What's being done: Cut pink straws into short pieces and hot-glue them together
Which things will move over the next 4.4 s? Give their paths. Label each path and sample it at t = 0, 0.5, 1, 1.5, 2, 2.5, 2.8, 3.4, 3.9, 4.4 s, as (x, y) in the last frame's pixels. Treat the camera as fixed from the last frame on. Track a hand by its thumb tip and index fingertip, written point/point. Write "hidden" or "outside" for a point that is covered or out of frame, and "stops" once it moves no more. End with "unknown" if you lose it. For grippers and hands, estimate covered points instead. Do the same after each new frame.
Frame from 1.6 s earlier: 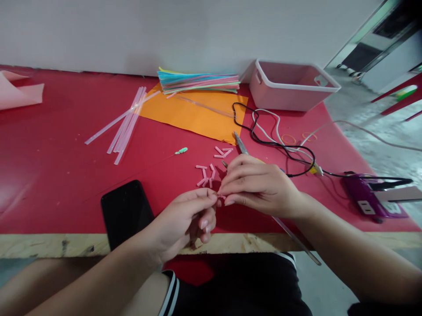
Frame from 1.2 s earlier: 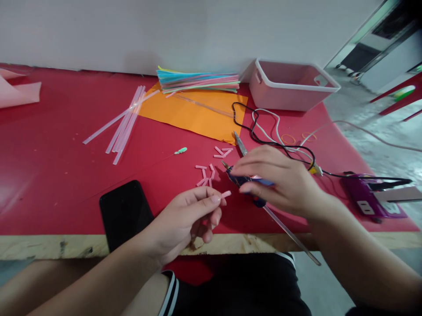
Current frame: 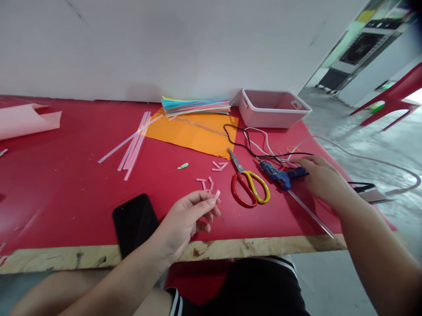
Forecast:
red and yellow handled scissors: (242, 173) (246, 171) (243, 168) (212, 186) (212, 192) (234, 173) (230, 181) (226, 176) stops
short pink straw piece: (217, 195) (213, 193) (203, 180) (201, 176) (196, 177) (194, 177) (196, 177) (222, 199) stops
left hand: (220, 199)/(212, 206) (218, 197)/(210, 205) (211, 185)/(205, 191) (202, 179)/(199, 180) (198, 181)/(199, 184) (193, 181)/(196, 188) (194, 182)/(196, 189) (219, 199)/(220, 205) stops
right hand: (306, 173)/(289, 164) (258, 188)/(257, 180) (234, 186)/(242, 185) (226, 205)/(231, 221) (220, 213)/(224, 225) (230, 185)/(246, 190) (241, 190)/(243, 186) (223, 192)/(225, 197) (223, 197)/(226, 202) (221, 197)/(226, 203)

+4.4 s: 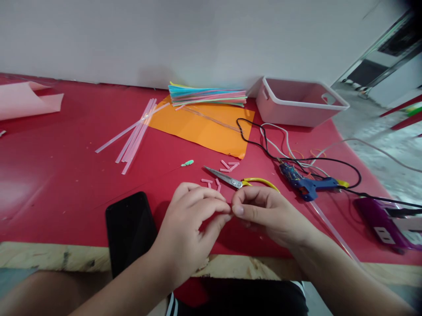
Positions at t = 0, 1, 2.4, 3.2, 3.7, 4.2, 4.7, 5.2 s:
red and yellow handled scissors: (239, 183) (241, 185) (250, 243) (252, 242) (252, 242) (253, 241) (260, 224) (269, 196)
short pink straw piece: (231, 212) (225, 202) (226, 215) (229, 217) (229, 217) (228, 217) (231, 216) (237, 224)
left hand: (228, 212)/(229, 216) (224, 206)/(221, 204) (219, 215)/(225, 220) (218, 221)/(229, 230) (219, 220)/(227, 229) (222, 224)/(232, 235) (230, 221)/(230, 222) (227, 227)/(236, 234)
right hand: (231, 210)/(236, 215) (264, 202)/(253, 187) (235, 276)/(255, 269) (240, 295)/(249, 251) (247, 309)/(251, 254) (243, 307)/(250, 252) (245, 246)/(251, 250) (239, 217)/(242, 230)

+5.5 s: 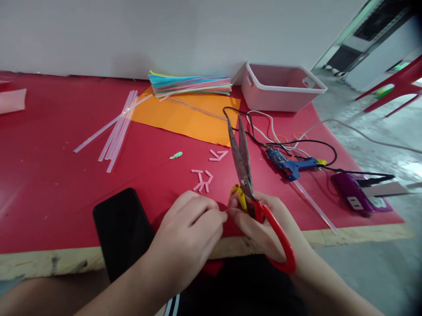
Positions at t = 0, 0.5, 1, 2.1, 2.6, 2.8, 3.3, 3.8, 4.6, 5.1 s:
red and yellow handled scissors: (247, 187) (244, 197) (235, 201) (238, 216) (237, 217) (237, 218) (238, 218) (239, 220) (251, 202) (262, 208)
short pink straw piece: (226, 212) (223, 210) (217, 202) (219, 217) (221, 222) (222, 225) (222, 226) (223, 229) (223, 216) (222, 208)
left hand: (219, 215)/(225, 226) (226, 214)/(221, 221) (217, 201)/(211, 208) (221, 216)/(214, 217) (223, 222)/(212, 216) (223, 225)/(212, 218) (225, 225)/(215, 218) (233, 231)/(218, 225) (225, 215)/(214, 220) (227, 208)/(217, 213)
right hand: (230, 213)/(232, 215) (225, 213)/(226, 214) (221, 226)/(237, 209) (222, 252)/(240, 227) (230, 266)/(237, 225) (226, 268)/(239, 226) (228, 268)/(239, 222) (227, 266)/(245, 225) (243, 244)/(255, 219) (239, 217)/(256, 225)

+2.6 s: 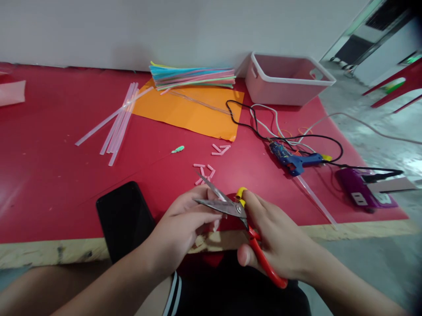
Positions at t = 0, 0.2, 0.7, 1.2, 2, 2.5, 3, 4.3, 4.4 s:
red and yellow handled scissors: (240, 211) (240, 211) (241, 212) (242, 213) (254, 196) (264, 202) (264, 180) (256, 217) (249, 220)
short pink straw piece: (224, 215) (224, 218) (225, 219) (225, 222) (226, 209) (224, 201) (231, 207) (220, 193) (221, 194)
left hand: (226, 215)/(215, 209) (225, 218)/(215, 211) (227, 218)/(218, 211) (236, 224)/(221, 217) (228, 208)/(216, 213) (230, 201)/(220, 206) (221, 210)/(233, 218) (222, 195)/(215, 200) (218, 196)/(216, 200)
right hand: (232, 258)/(239, 218) (228, 259)/(241, 220) (230, 259)/(241, 216) (229, 257)/(247, 218) (245, 237)/(257, 213) (241, 211)/(259, 218) (238, 201)/(235, 217) (261, 264)/(250, 237) (248, 266)/(246, 240)

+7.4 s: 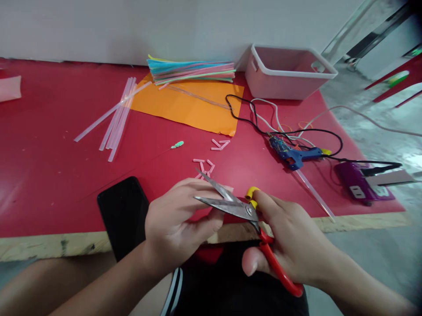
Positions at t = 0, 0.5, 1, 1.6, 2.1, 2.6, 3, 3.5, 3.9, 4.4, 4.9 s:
red and yellow handled scissors: (249, 212) (253, 214) (252, 208) (251, 210) (250, 207) (245, 204) (244, 203) (251, 199) (254, 172) (257, 178) (239, 166)
short pink straw piece: (228, 190) (232, 193) hidden hidden hidden hidden hidden (224, 194) (220, 188) (231, 196) (229, 199)
left hand: (221, 207)/(231, 205) (227, 215)/(241, 215) (219, 206)/(228, 202) (216, 204)/(227, 206) (214, 201)/(224, 202) (215, 201)/(224, 199) (213, 203)/(223, 199) (215, 200)/(223, 200) (215, 193)/(219, 194) (223, 200)/(225, 201) (221, 200)/(219, 199)
right hand: (234, 265)/(251, 218) (249, 285)/(257, 217) (238, 267)/(255, 211) (241, 272)/(252, 215) (248, 273)/(251, 213) (235, 263)/(248, 209) (235, 259)/(249, 210) (251, 244)/(256, 212) (257, 185)/(266, 180) (262, 189)/(259, 187) (225, 196)/(234, 204)

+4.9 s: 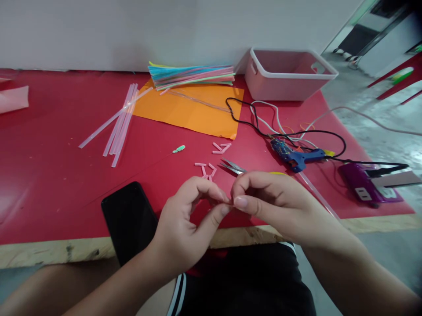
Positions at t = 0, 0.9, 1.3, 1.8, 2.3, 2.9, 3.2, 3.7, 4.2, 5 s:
red and yellow handled scissors: (241, 171) (253, 181) (260, 189) (263, 187) (276, 181) (265, 192) (284, 200) (265, 190) stops
short pink straw piece: (231, 204) (207, 199) (209, 198) hidden hidden (251, 157) (251, 157) (251, 157) hidden hidden
left hand: (224, 205)/(222, 204) (201, 202)/(203, 206) (206, 207)/(211, 197) (262, 218)/(240, 182) (241, 163)/(233, 145) (251, 177)/(224, 161) (229, 161)/(207, 156) (222, 162)/(219, 154) (225, 170)/(226, 163) (247, 190)/(241, 186)
right hand: (228, 202)/(237, 209) (274, 200)/(268, 182) (273, 205)/(265, 191) (272, 204)/(265, 188) (272, 195)/(273, 180) (266, 210)/(266, 193) (279, 213)/(278, 198) (269, 182)/(266, 187) (238, 155)/(236, 159) (273, 67)/(268, 71)

